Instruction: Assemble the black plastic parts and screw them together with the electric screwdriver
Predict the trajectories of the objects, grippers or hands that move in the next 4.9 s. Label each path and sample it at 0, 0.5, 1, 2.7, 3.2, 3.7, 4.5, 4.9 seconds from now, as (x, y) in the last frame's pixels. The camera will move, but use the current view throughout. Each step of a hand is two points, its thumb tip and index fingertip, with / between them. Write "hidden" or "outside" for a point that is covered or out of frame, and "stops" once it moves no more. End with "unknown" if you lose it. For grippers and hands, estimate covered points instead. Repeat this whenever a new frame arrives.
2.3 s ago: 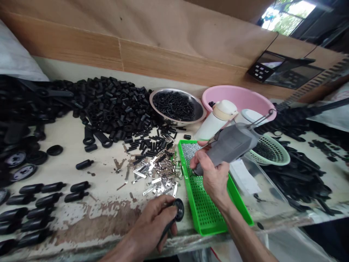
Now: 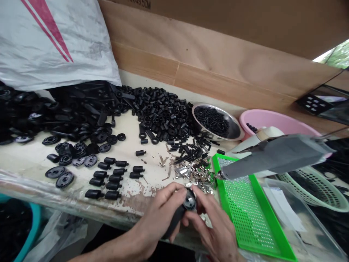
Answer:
grey electric screwdriver: (277, 155) (302, 183) (310, 197) hidden hidden (282, 190) stops
black plastic handle assembly: (182, 209) (186, 218) (189, 215) (150, 224) hidden hidden hidden hidden
round black plastic disc: (55, 172) (55, 172) (55, 172) (55, 172) (55, 172) (34, 172) (155, 198) (156, 204)
small flat metal strip: hidden hidden hidden hidden hidden hidden (178, 188) (161, 212)
left hand: (185, 189)/(190, 195) (194, 202)/(194, 214) (195, 202)/(195, 204) (155, 209)/(161, 217) (20, 193)/(36, 179) (35, 171)/(38, 163) (156, 209)/(162, 190) (154, 213)/(165, 200)
right hand: (197, 215)/(204, 191) (252, 187)/(260, 165) (250, 193)/(250, 180) unknown

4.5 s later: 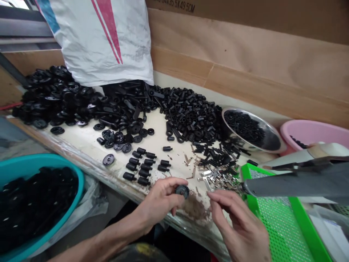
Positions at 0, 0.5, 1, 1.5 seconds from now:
round black plastic disc: (182, 191) (184, 197) (180, 201) (177, 205)
small flat metal strip: (208, 187) (190, 205) hidden hidden
left hand: (185, 201)/(189, 185) (183, 204)/(192, 195) unknown
right hand: (213, 204)/(209, 198) (201, 221)/(191, 211) unknown

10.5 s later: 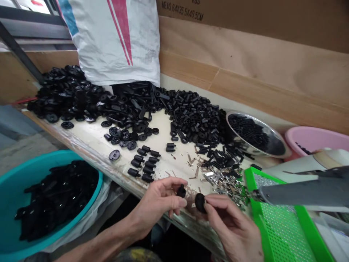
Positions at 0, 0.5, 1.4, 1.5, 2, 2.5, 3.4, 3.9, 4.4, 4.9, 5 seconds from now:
round black plastic disc: (200, 203) (197, 194) (187, 202) (189, 202) (195, 202) (199, 205) (197, 205) (198, 207) (198, 212) (200, 216) (201, 219)
black cylindrical plastic part: (181, 192) (184, 201) (175, 212) (176, 213) (177, 214) (182, 216) (183, 214) (184, 214) (184, 218) (188, 220) (188, 224)
left hand: (188, 202)/(187, 187) (191, 209)/(190, 196) (180, 205)/(190, 209) (181, 206)/(191, 210) (186, 206)/(192, 213) (190, 207)/(197, 216) (194, 207)/(196, 217) (194, 209)/(195, 215) (191, 211)/(191, 213) (193, 214)/(191, 202) (195, 217)/(194, 207)
right hand: (208, 207)/(207, 207) (203, 194)/(203, 196) (190, 199)/(191, 200) (193, 199)/(194, 200) (199, 199)/(198, 196) (204, 202)/(201, 198) (202, 215)/(203, 194) (202, 217)/(197, 201) (202, 219)/(195, 203) (204, 226)/(196, 208) (205, 228)/(196, 209)

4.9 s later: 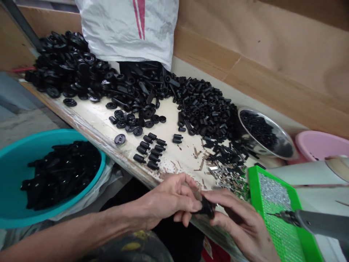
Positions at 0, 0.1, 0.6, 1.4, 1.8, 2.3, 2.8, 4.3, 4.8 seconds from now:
round black plastic disc: (208, 207) (209, 209) (209, 210) (202, 195) (201, 199) (201, 197) (200, 203) (200, 205) (208, 200)
black cylindrical plastic part: (198, 210) (198, 214) (198, 214) (191, 204) (188, 202) (190, 204) (191, 207) (192, 204) (197, 199)
left hand: (202, 204)/(199, 193) (204, 208)/(202, 198) (204, 203)/(201, 202) (196, 199)/(197, 198) (195, 197)/(196, 202) (197, 198)/(197, 204) (195, 206)/(195, 196) (196, 201)/(196, 203) (204, 199)/(199, 199)
right hand: (210, 216)/(205, 199) (212, 218)/(205, 201) (212, 218)/(207, 201) (207, 202)/(201, 185) (205, 205)/(199, 189) (202, 203)/(199, 188) (202, 211)/(197, 195) (203, 213)/(199, 197) (207, 208)/(208, 189)

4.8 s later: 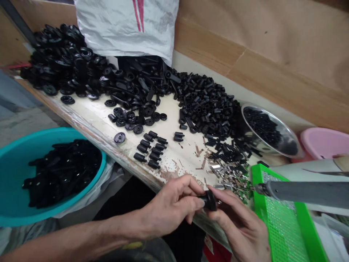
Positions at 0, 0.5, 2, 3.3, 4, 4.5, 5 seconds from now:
round black plastic disc: (211, 201) (213, 212) (209, 208) (206, 206) (209, 202) (207, 206) (205, 209)
black cylindrical plastic part: (200, 199) (202, 211) (198, 219) (197, 209) stops
left hand: (207, 200)/(202, 200) (208, 202)/(204, 203) (209, 214)/(207, 219) (205, 212)/(203, 213) (206, 205)/(207, 212) (204, 206)/(204, 209) (204, 212)/(200, 203)
right hand: (210, 208)/(211, 189) (215, 220)/(215, 204) (212, 214)/(208, 197) (209, 214)/(206, 201) (213, 209)/(208, 194) (208, 212)/(207, 196) (207, 216)/(203, 200)

